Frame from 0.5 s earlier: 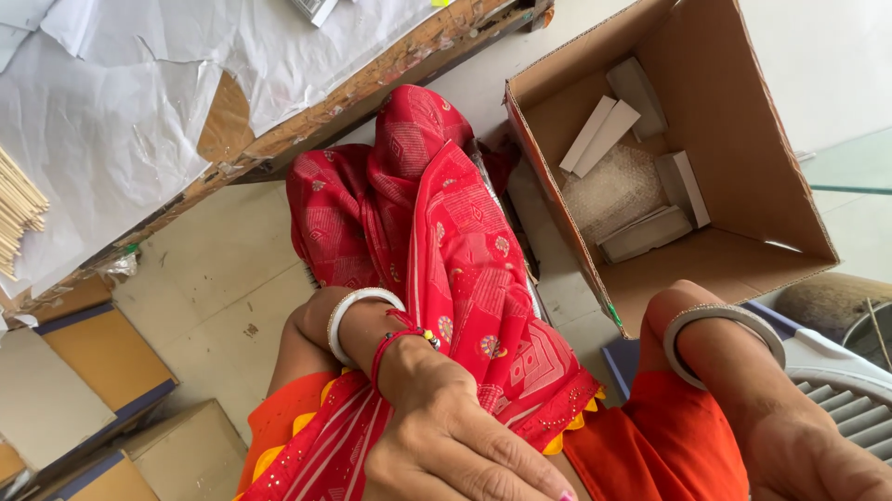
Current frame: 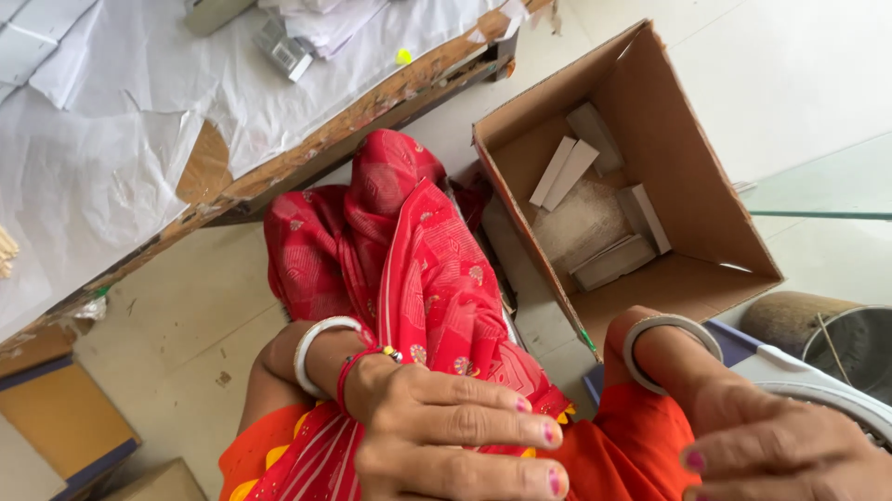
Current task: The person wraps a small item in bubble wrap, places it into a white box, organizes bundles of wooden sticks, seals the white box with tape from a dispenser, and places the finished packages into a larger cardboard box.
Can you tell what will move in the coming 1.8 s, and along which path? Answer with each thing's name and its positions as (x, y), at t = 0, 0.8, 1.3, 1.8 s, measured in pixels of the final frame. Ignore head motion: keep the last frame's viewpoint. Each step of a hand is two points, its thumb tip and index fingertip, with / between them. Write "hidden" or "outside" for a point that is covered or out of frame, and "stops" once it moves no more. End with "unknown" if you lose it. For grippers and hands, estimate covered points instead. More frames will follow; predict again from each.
bubble wrap sheet: (580, 223) (580, 223) (552, 220) (573, 224)
left hand: outside/(519, 496) (465, 55)/(541, 17) unknown
right hand: outside (587, 241)/(587, 241) (562, 203)/(582, 174) (567, 191)/(566, 196)

